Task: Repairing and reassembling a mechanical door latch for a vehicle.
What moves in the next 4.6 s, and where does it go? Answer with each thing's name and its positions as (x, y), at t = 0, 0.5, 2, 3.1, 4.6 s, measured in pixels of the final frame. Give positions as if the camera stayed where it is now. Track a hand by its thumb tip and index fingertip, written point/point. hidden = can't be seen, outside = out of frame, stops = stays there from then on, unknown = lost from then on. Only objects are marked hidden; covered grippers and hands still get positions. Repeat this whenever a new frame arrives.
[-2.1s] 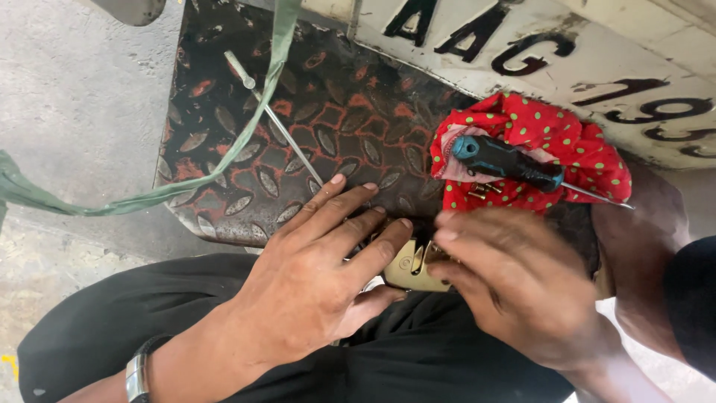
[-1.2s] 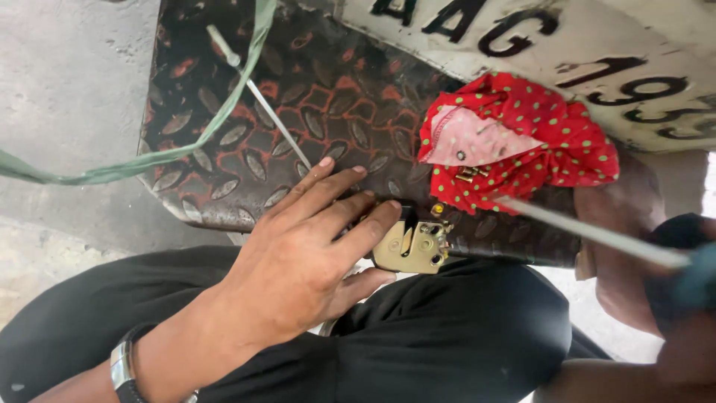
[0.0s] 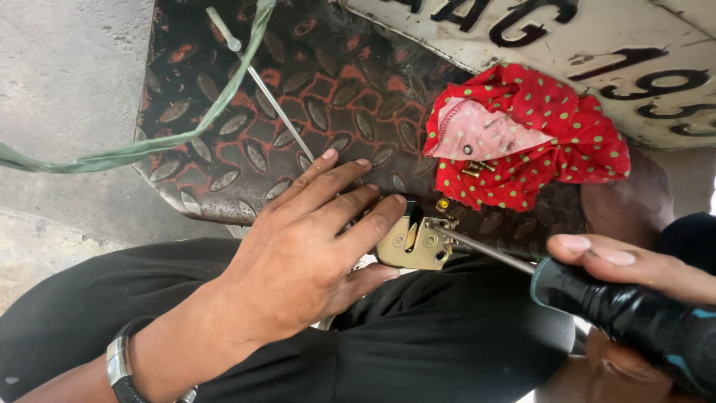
black and teal screwdriver: (582, 291) (570, 317) (564, 281) (570, 304) (374, 116)
right hand: (574, 337)/(571, 255) (656, 295)/(617, 271) (469, 259)/(453, 221) (458, 294)/(456, 252) (357, 126)/(374, 9)

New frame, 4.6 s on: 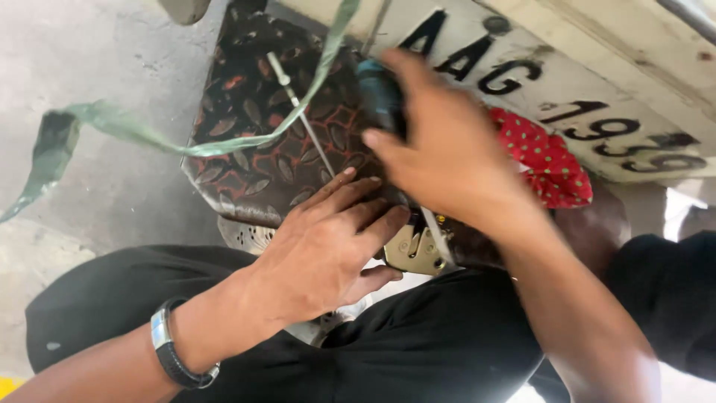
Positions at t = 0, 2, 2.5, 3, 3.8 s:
black and teal screwdriver: (394, 134) hidden hidden (507, 289) (480, 284)

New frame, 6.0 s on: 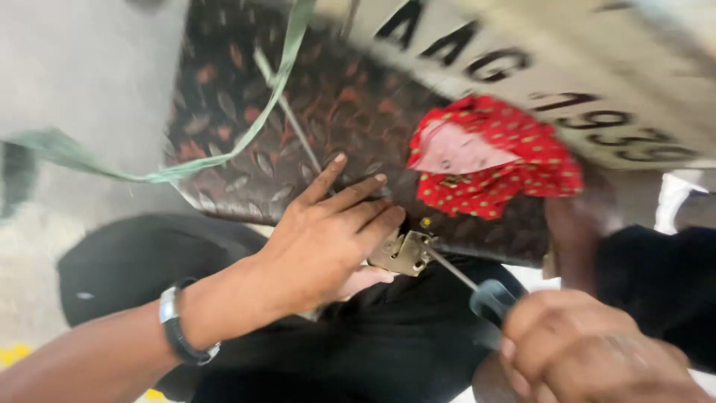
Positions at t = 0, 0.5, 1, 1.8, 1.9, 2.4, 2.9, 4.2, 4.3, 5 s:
black and teal screwdriver: (494, 302) (475, 285) (469, 293) (535, 146) stops
brass door latch with rod: (403, 252) (415, 247) (416, 244) (422, 243) (422, 243) (476, 228) (508, 289) (545, 289) (508, 272) (468, 203)
left hand: (383, 273)/(401, 208) (398, 276)/(411, 204) (405, 273)/(408, 202) (345, 181)/(370, 157) (358, 160)/(344, 138) (366, 147)/(341, 102) (406, 147)/(471, 116) (495, 292)/(495, 153) (478, 287)/(483, 178) (496, 175)/(480, 82)
right hand: outside outside outside (447, 240)/(479, 182) (415, 271)/(454, 197) (458, 287)/(460, 198) (562, 281)/(445, 193) (453, 334)/(604, 227) (472, 331)/(614, 227) (519, 189)/(513, 166)

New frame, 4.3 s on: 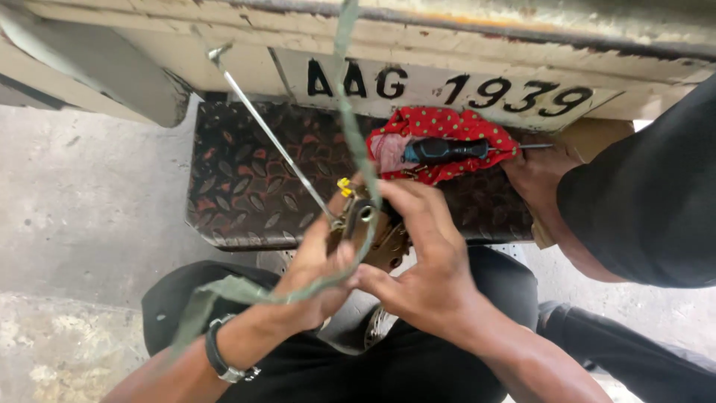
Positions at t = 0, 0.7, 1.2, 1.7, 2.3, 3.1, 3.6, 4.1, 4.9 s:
black and teal screwdriver: (464, 149) (464, 149) (464, 149) (464, 149) (464, 149) (464, 149) (464, 149) (464, 149) (435, 154)
brass door latch with rod: (369, 229) (309, 194) (322, 189) (323, 179) (315, 177) stops
left hand: (341, 242)/(361, 181) (285, 168)/(305, 129) (329, 163)/(321, 160) (325, 176)/(282, 182) (408, 168)/(408, 167) (425, 161)/(436, 150) (429, 169)/(436, 154) (441, 173)/(453, 157) (323, 141)/(316, 130)
right hand: (349, 274)/(406, 174) (428, 182)/(412, 168) (429, 177)/(422, 165) (431, 177)/(419, 157) (442, 183)/(439, 172) (444, 180)/(448, 169) (449, 172)/(455, 167) (452, 170)/(459, 160) (430, 175)/(428, 136)

